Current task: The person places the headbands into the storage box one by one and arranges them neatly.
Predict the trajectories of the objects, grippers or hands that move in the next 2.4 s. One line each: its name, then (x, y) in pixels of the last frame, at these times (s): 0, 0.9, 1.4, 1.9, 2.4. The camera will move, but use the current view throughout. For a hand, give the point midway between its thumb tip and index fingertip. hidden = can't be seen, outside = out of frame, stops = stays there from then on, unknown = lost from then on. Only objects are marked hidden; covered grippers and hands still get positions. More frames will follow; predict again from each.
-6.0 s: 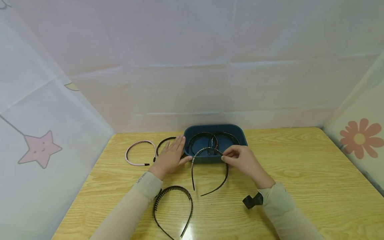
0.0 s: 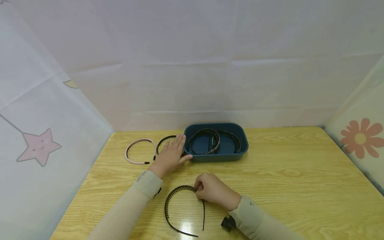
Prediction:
black headband with long comb teeth: (185, 209) (197, 194) (206, 180) (210, 158) (217, 137)
right hand: (192, 193) (202, 178) (213, 162) (221, 148) (229, 135)

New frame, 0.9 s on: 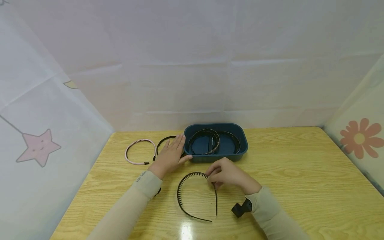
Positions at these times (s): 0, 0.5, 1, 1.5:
black headband with long comb teeth: (197, 194) (206, 180) (210, 158) (217, 137)
right hand: (202, 178) (213, 162) (221, 148) (229, 135)

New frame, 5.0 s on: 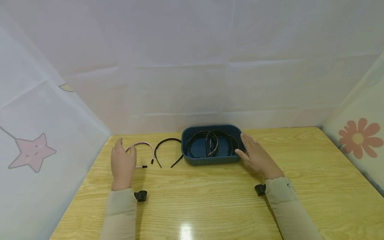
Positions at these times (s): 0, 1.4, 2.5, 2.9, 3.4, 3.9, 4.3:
pink headband: (140, 154) (138, 157) (139, 155) (141, 148) (154, 141) (168, 139) hidden
left hand: (122, 142) (119, 163) (120, 157) (123, 150) (134, 143) (149, 141) unknown

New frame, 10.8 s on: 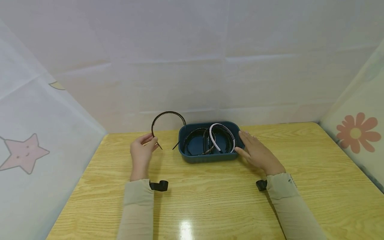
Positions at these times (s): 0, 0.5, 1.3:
thin black headband with short teeth: (169, 129) (183, 128) (200, 135)
left hand: (150, 136) (164, 134) (181, 138)

